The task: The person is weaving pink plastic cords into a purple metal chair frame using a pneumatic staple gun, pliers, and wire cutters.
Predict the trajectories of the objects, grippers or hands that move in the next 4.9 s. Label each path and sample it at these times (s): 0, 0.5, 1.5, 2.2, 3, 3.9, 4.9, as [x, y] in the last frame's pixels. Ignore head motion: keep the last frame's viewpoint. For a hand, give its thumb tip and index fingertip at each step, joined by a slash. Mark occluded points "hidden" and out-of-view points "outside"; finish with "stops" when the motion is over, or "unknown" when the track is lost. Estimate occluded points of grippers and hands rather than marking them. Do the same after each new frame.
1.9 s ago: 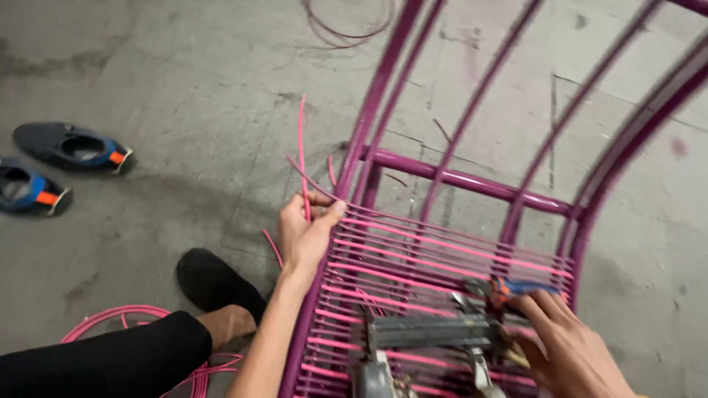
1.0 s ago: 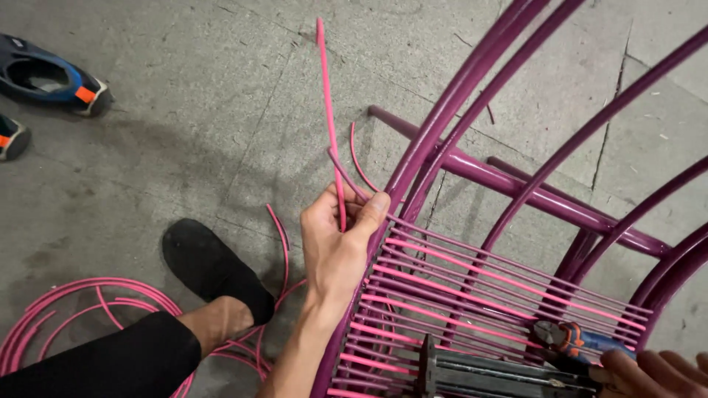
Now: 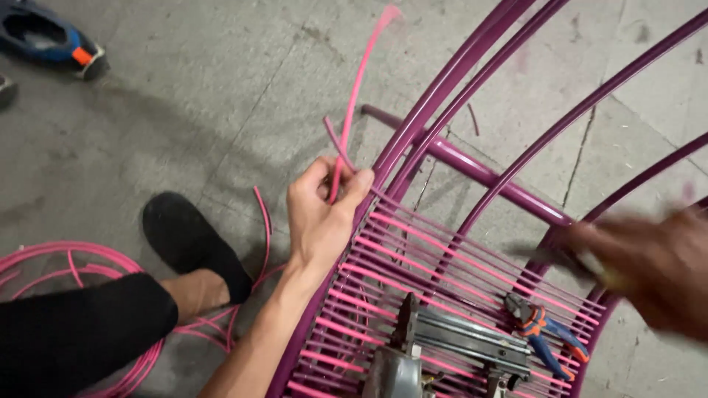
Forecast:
yellow-handled cutting shears: [592, 269] [427, 172] [424, 168] [540, 315] [518, 365] [530, 388] [530, 388]
pink plastic cord: [350, 116] [346, 118] [341, 122] [400, 121] [307, 113] [443, 215] [533, 209]
left hand: [367, 173]/[357, 180] [361, 169]/[355, 173] [360, 169]/[354, 177] [400, 180]/[379, 183] [325, 157]/[323, 164] [455, 156]/[486, 190] [436, 62]/[453, 61]
right hand: [628, 273]/[604, 243] [451, 159]/[419, 144] [441, 163]/[444, 136] [542, 333]/[561, 328] outside/[547, 386] [615, 393]/[588, 354] [645, 352]/[624, 354]

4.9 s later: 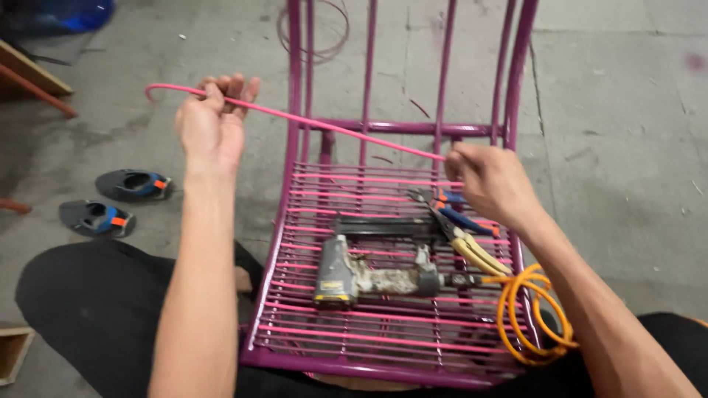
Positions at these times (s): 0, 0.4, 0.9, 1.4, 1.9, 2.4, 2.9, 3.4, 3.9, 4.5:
pink plastic cord: [299, 119] [309, 111] [363, 89] [366, 71] [365, 76] [355, 106] [370, 118] [368, 178] [351, 174] [352, 132]
pink plastic cord: hidden hidden [291, 246] [231, 218] [165, 153] [208, 179] [245, 202] [154, 72] [422, 166] [395, 131]
left hand: [225, 90]/[228, 85] [215, 74]/[223, 82] [302, 263]/[296, 266] [242, 212]/[244, 222] [158, 143]/[150, 139] [299, 247]/[296, 247] [226, 179]/[229, 184] [272, 49]/[282, 34] [424, 169]/[427, 169] [468, 131]/[464, 142]
right hand: [453, 163]/[451, 173] [457, 171]/[454, 184] [483, 154]/[481, 179] [492, 146]/[482, 173] [512, 144]/[498, 170] [485, 167]/[477, 190] [490, 163]/[481, 182] [479, 171]/[475, 162] [513, 158]/[514, 155] [544, 140]/[523, 146]

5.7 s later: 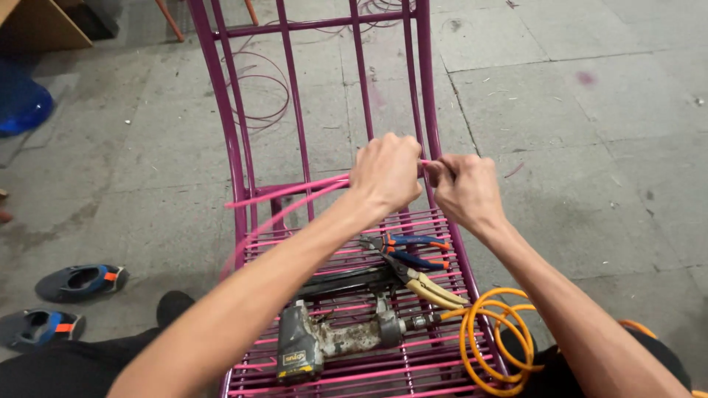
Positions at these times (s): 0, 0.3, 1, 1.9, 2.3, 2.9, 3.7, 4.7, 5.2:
pink plastic cord: [304, 201] [301, 205] [287, 219] [304, 219] [273, 209] [272, 198] [294, 214] [302, 218] [312, 221]
pink plastic cord: [326, 182] [325, 193] [318, 210] [280, 200] [289, 179] [290, 186] [310, 198] [313, 213] [323, 215]
left hand: [405, 179]/[411, 171] [412, 189]/[416, 187] [414, 199]/[415, 199] [403, 202]/[408, 192] [393, 200]/[401, 191] [392, 212]/[396, 209] [390, 194]/[396, 190] [407, 207]/[414, 200] [414, 198]/[416, 198]
right hand: [434, 166]/[435, 180] [429, 187]/[433, 196] [453, 196]/[453, 198] [430, 191]/[424, 177] [423, 197]/[432, 206] [418, 208]/[424, 215] [430, 195]/[427, 191] [438, 196]/[428, 177] [435, 191]/[435, 188]

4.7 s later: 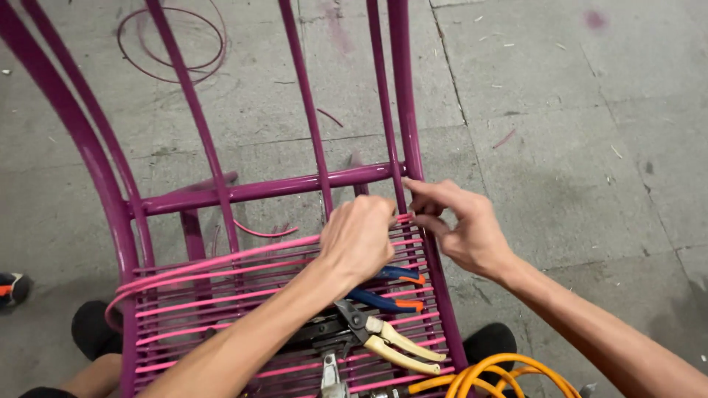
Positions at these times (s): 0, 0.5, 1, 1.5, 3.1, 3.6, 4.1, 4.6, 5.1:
grey pneumatic staple gun with orange hose: [310, 378] [310, 378] [310, 378] [310, 378] hidden [558, 328] [514, 246] [514, 240] [507, 241]
pink plastic cord: [238, 262] [253, 264] [257, 268] [255, 267] [253, 262] [252, 249] [239, 249] [241, 249] [245, 249]
pink plastic cord: [254, 252] [268, 253] [268, 256] [265, 251] [254, 273] [259, 266] stops
left hand: [380, 236]/[389, 224] [390, 225]/[392, 223] [390, 220]/[390, 219] [394, 221]/[398, 219] [385, 223]/[390, 223] [379, 230]/[382, 227] [385, 229]/[375, 218] stops
right hand: [420, 222]/[408, 197] [417, 208]/[416, 200] [411, 210]/[405, 204] [409, 211]/[404, 204] unknown

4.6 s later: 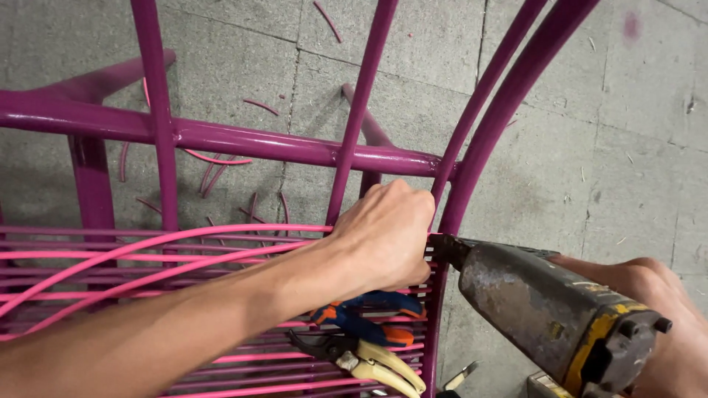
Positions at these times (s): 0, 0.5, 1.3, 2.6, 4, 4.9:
grey pneumatic staple gun with orange hose: [553, 310] [547, 310] [545, 319] [441, 320] [465, 330] [465, 330]
pink plastic cord: [188, 233] [194, 234] [214, 232] [219, 254] [182, 230] [166, 230]
pink plastic cord: [199, 264] [205, 263] [223, 261] [228, 271] [180, 243] [156, 247]
left hand: [413, 262]/[400, 242] [408, 261]/[399, 243] [422, 259]/[408, 240] [438, 257]/[418, 255] [292, 264]/[341, 244] [303, 264]/[328, 247]
right hand: [547, 353]/[530, 277] [545, 351]/[536, 278] [583, 342]/[553, 273] [446, 282]/[447, 273] [456, 248]/[452, 244] [434, 327]/[445, 299]

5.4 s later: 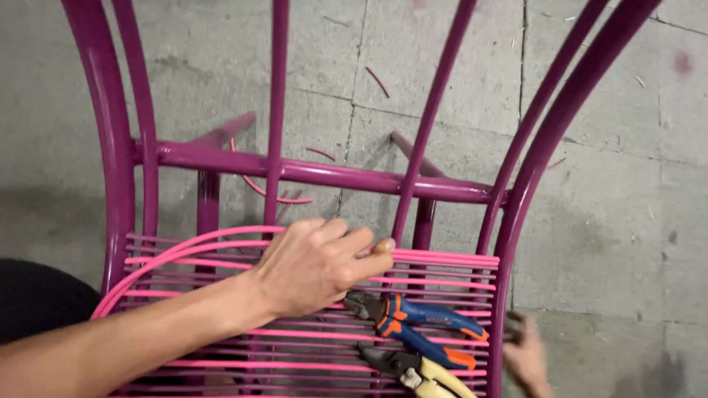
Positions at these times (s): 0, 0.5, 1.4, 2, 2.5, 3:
grey pneumatic staple gun with orange hose: [511, 329] [649, 334] [507, 318] [504, 316] [476, 308] outside
pink plastic cord: [243, 230] [252, 226] [257, 229] stops
pink plastic cord: [243, 243] [252, 240] [257, 241] [257, 241] [262, 244] [253, 243]
left hand: [361, 264]/[380, 253] [360, 256]/[376, 243] [370, 249]/[377, 237] [368, 251]/[376, 239] [371, 254]/[380, 241] [347, 257]/[365, 244]
right hand: [502, 346]/[507, 320] [662, 353]/[647, 321] [561, 337]/[559, 312] [557, 333]/[558, 306] [541, 341]/[528, 289] outside/[529, 338]

